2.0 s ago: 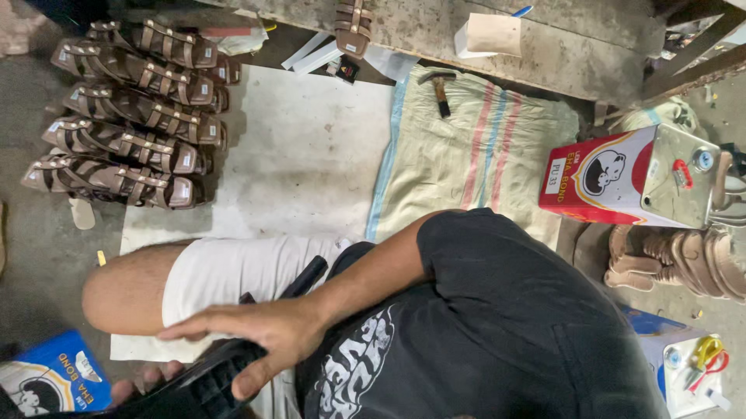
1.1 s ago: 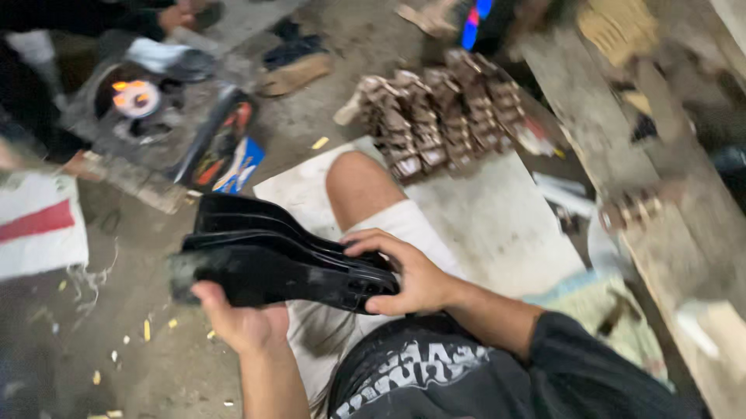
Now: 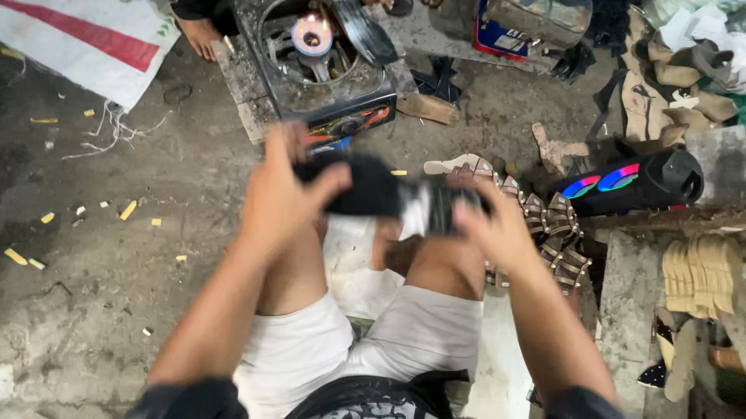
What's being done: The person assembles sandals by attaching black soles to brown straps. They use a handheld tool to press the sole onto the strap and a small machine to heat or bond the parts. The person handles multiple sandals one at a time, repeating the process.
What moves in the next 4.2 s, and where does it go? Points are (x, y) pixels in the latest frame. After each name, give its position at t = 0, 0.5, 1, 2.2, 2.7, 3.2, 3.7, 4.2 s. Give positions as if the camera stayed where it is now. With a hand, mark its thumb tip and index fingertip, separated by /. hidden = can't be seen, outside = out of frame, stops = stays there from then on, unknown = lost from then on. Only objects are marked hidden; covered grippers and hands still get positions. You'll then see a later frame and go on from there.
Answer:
stack of black soles: (390, 196) (336, 97) (320, 79) (337, 75) (332, 50) stops
single black sole: hidden hidden hidden hidden (357, 76) (323, 45) (314, 48) (338, 52)
left hand: (343, 176)/(296, 131) (305, 99)/(283, 87) (296, 105)/(270, 88) (324, 81)/(306, 57) (334, 120)/(320, 97) (303, 70)/(288, 64) (294, 74)/(283, 62) (346, 58)/(323, 49)
right hand: (457, 212)/(457, 183) (390, 90)/(389, 96) (373, 122)/(381, 75) (366, 67)/(384, 46) (388, 102)/(397, 71) (389, 74)/(405, 38) (417, 76)/(432, 48) (604, 82)/(631, 71)

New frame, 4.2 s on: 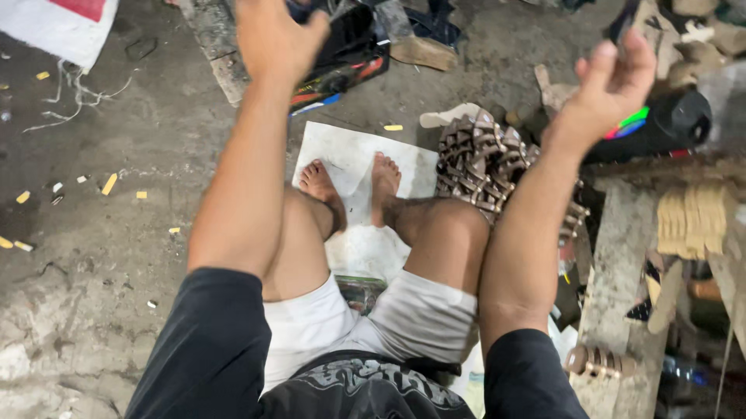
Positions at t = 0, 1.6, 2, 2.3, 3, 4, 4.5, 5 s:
single black sole: (305, 9) (431, 250) stops
brown strapped sandal upper: hidden hidden hidden hidden (546, 165) hidden hidden outside
left hand: (316, 16)/(287, 4) (344, 184)/(332, 155) (421, 176)/(418, 143) (442, 184)/(442, 152) (465, 204)/(492, 134) (395, 120)/(388, 88) (386, 114)/(379, 88) (356, 28)/(321, 5)
right hand: (607, 48)/(636, 36) outside (733, 333)/(705, 330) (699, 275)/(687, 285) (678, 167)/(632, 147) unknown

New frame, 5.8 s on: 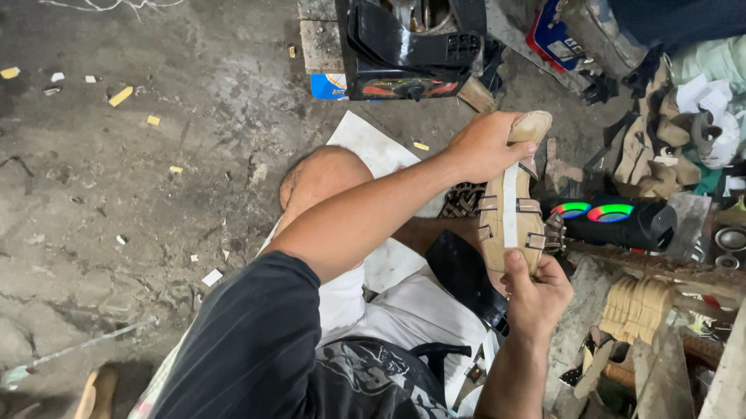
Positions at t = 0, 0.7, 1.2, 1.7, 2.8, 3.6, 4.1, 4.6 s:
single black sole: (469, 279) (475, 273) (567, 330) (434, 323) (425, 313) (462, 285) (450, 290) (456, 278)
brown strapped sandal upper: (513, 204) (484, 142) (434, 278) (461, 259) (430, 272) (470, 253) (458, 256) (474, 239)
left hand: (533, 149)/(532, 130) (507, 98)/(516, 68) (451, 246)/(460, 219) (453, 240)/(467, 237) (461, 288)/(467, 247) (422, 304)/(423, 260) (448, 296)/(435, 290) (458, 265)/(447, 263)
right hand: (514, 252)/(517, 257) (517, 308)/(510, 310) (581, 344)/(587, 320) (467, 309)/(468, 287) (453, 304)/(462, 277) (504, 265)/(511, 255) (482, 266)/(494, 254) (491, 255)/(509, 246)

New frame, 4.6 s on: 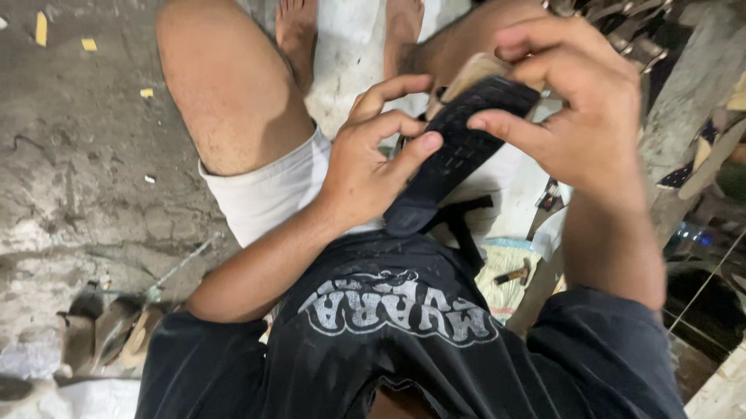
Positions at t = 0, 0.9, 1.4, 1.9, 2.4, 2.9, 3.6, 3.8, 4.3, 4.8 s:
single black sole: (457, 145) (449, 175) (435, 186) (398, 123) (343, 117) (447, 151) (584, 252) (526, 204) (445, 188) (448, 169)
brown strapped sandal upper: (449, 93) (443, 152) (434, 165) (390, 158) (322, 143) (325, 145) (575, 272) (504, 243) (459, 204) (452, 199)
left hand: (434, 147)/(421, 145) (435, 183)/(440, 150) (413, 182)/(412, 156) (331, 114)/(294, 82) (450, 159)/(450, 146) (453, 178)/(439, 151) (540, 280)/(573, 224) (513, 275)/(521, 225) (419, 224)/(385, 189) (441, 206)/(429, 178)
right hand: (480, 117)/(513, 86) (466, 173)/(487, 152) (478, 165)/(501, 145) (466, 152)/(486, 126) (454, 160)/(468, 131) (487, 178)/(480, 148) (616, 295)/(623, 241) (519, 268)/(534, 218) (454, 214)/(457, 171) (437, 204)/(447, 184)

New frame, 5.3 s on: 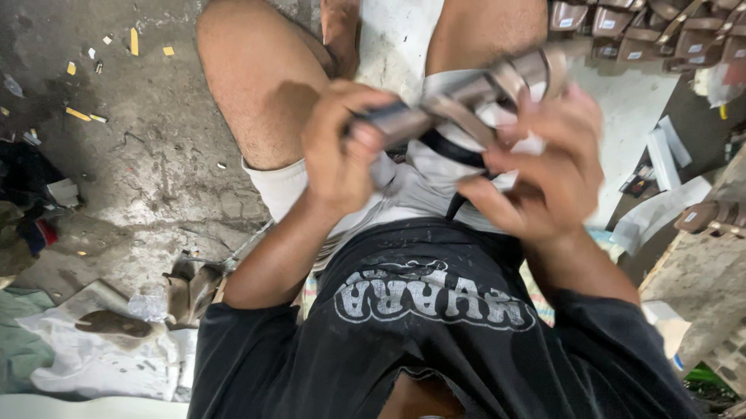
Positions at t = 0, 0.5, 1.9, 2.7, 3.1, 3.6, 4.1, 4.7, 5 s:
single black sole: (437, 95) hidden (409, 132) (417, 139) (405, 147) (403, 145) (406, 145) (402, 143) (388, 146)
brown strapped sandal upper: (466, 102) (410, 85) (383, 135) (393, 141) (381, 147) (378, 145) (380, 149) (378, 147) (366, 150)
black pincer hand tool: (460, 204) hidden (550, 175) (482, 204) (476, 186) (468, 174) (465, 151) (464, 162) (460, 148)
left hand: (367, 123)/(378, 99) (359, 113)/(369, 73) (397, 191)/(367, 79) (415, 202)/(370, 85) (397, 200)/(358, 96) (396, 190)/(360, 96) (401, 179)/(364, 104) (392, 166)/(363, 112) (387, 169)/(346, 74)
right hand: (463, 181)/(486, 161) (449, 137)/(444, 116) (512, 182)/(535, 153) (442, 207)/(445, 196) (440, 203)/(440, 191) (430, 194)/(430, 181) (422, 179)/(422, 164) (427, 172)/(433, 158) (422, 173)/(420, 158)

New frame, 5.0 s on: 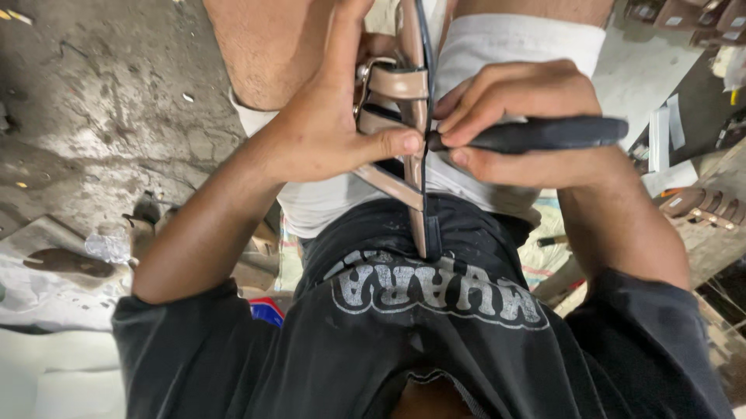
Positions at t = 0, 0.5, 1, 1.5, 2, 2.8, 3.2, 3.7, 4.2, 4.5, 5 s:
single black sole: (429, 116) (448, 127) (451, 107) (460, 117) (470, 136) (410, 157) (373, 167) (379, 166) (406, 139) (421, 105) (426, 117)
brown strapped sandal upper: (400, 116) (413, 120) (416, 99) (425, 115) (426, 140) (394, 148) (363, 192) (371, 194) (393, 149) (401, 119) (404, 122)
black pincer hand tool: (525, 135) (565, 138) (555, 131) (569, 154) (589, 139) (516, 184) (472, 204) (475, 195) (490, 184) (488, 229) (501, 209)
left hand: (424, 145)/(391, 9) (437, 147)/(421, 15) (444, 131)/(440, 23) (449, 126)/(457, 65) (459, 147)/(472, 102) (411, 196)/(435, 113) (367, 211)/(383, 159) (372, 202)/(387, 169) (409, 164)/(408, 96) (422, 149)/outside (416, 193)/(419, 56)
right hand: (460, 156)/(462, 137) (478, 158)/(483, 135) (482, 141)/(493, 119) (488, 151)/(499, 125) (512, 160)/(520, 134) (452, 204)/(459, 191) (426, 228)/(424, 219) (429, 224)/(426, 214) (449, 201)/(459, 164) (439, 199)/(471, 180) (456, 211)/(462, 197)

